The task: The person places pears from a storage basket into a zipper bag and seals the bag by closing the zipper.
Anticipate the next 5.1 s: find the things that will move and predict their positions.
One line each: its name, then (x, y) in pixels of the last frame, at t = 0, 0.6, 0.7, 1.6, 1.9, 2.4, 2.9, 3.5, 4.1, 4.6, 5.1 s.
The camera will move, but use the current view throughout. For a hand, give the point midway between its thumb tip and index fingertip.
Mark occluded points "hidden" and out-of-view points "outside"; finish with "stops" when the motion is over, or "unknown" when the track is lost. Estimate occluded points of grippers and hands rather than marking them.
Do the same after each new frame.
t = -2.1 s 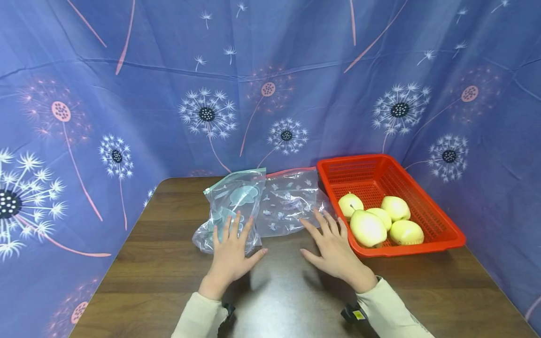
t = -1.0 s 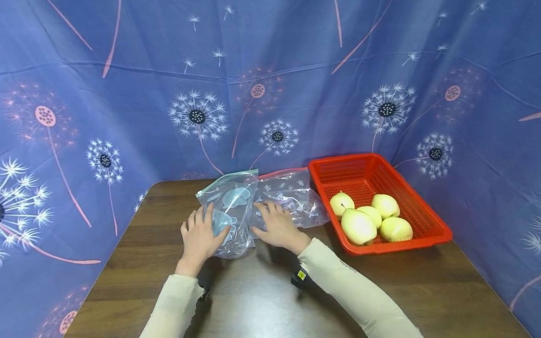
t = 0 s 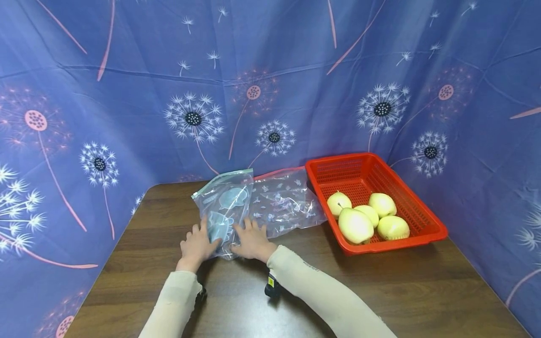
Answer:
clear zipper bag with green print: (225, 213) (224, 212) (224, 213) (222, 207) (225, 198) (237, 193) (257, 195) (265, 201) (265, 206) stops
left hand: (215, 229) (216, 232) (217, 232) (215, 223) (216, 218) (224, 217) (236, 224) (232, 233) (234, 237) (236, 239) (241, 246)
right hand: (236, 238) (240, 241) (240, 241) (238, 234) (242, 229) (261, 209) (285, 186) (307, 161) (305, 171) stops

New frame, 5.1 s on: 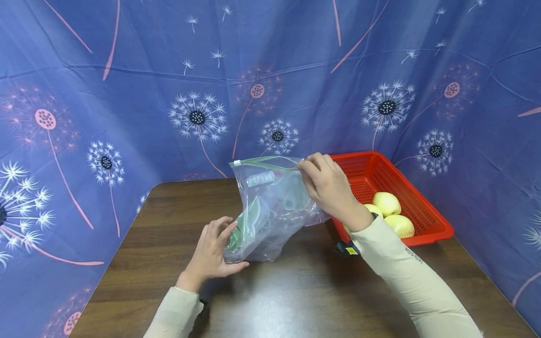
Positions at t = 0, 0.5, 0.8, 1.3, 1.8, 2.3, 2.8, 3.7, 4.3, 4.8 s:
clear zipper bag with green print: (271, 207) (280, 209) (289, 216) (294, 235) (295, 237) (291, 231) (290, 230) (285, 227) (276, 228) (253, 227)
left hand: (245, 244) (240, 207) (250, 200) (279, 208) (272, 215) (268, 213) (259, 213) (235, 213) (228, 200) (226, 194)
right hand: (306, 168) (312, 164) (311, 169) (304, 188) (296, 196) (296, 202) (303, 217) (327, 202) (324, 203) (307, 216)

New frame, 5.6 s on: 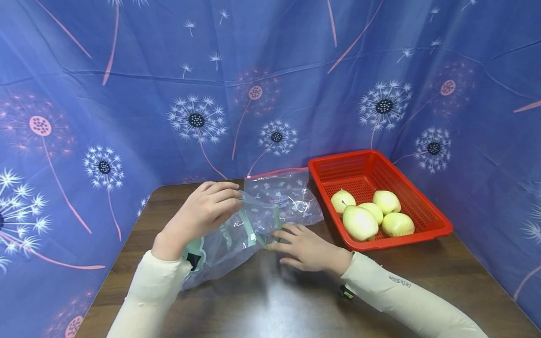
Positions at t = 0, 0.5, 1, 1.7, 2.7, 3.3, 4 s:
yellow pear: (360, 223) (360, 223) (360, 223) hidden (355, 220) (350, 214) (303, 226)
left hand: (243, 207) (261, 224) (264, 228) (261, 226) (262, 226) (263, 226) (266, 222)
right hand: (277, 256) (282, 270) (283, 271) (326, 212) (358, 219) (351, 217) (301, 230)

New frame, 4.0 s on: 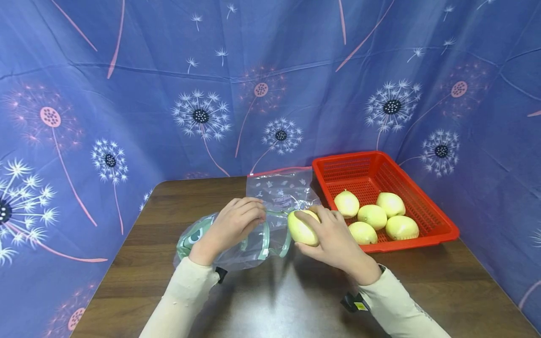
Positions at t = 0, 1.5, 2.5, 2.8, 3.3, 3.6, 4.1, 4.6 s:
clear zipper bag with green print: (236, 244) (247, 241) (258, 237) (257, 236) stops
yellow pear: (304, 228) (283, 230) (233, 252) stops
right hand: (303, 231) (279, 237) (288, 247) (287, 247) (292, 240) (302, 231) (332, 214) (359, 206)

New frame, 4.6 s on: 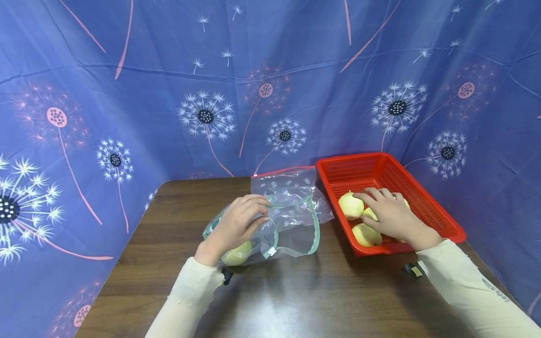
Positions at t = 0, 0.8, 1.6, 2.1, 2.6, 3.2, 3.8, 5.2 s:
yellow pear: (372, 217) (375, 218) (376, 217) (375, 208) (368, 200) (346, 202) (313, 222) (288, 248)
right hand: (365, 208) (379, 221) (380, 221) (379, 213) (371, 204) (348, 206) (314, 230) (298, 253)

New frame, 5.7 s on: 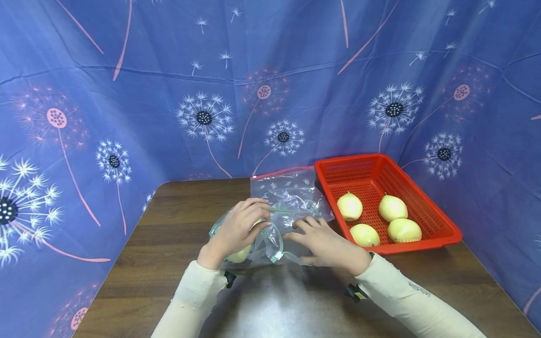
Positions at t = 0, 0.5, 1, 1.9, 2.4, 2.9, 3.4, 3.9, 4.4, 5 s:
yellow pear: (364, 236) (364, 236) (364, 236) (364, 236) (364, 236) (364, 236) (364, 236) (361, 235) (359, 227) (359, 209)
right hand: (297, 251) (297, 249) (314, 227) (347, 189) (352, 190) (371, 194) (366, 217) (360, 238) (362, 230) (360, 215)

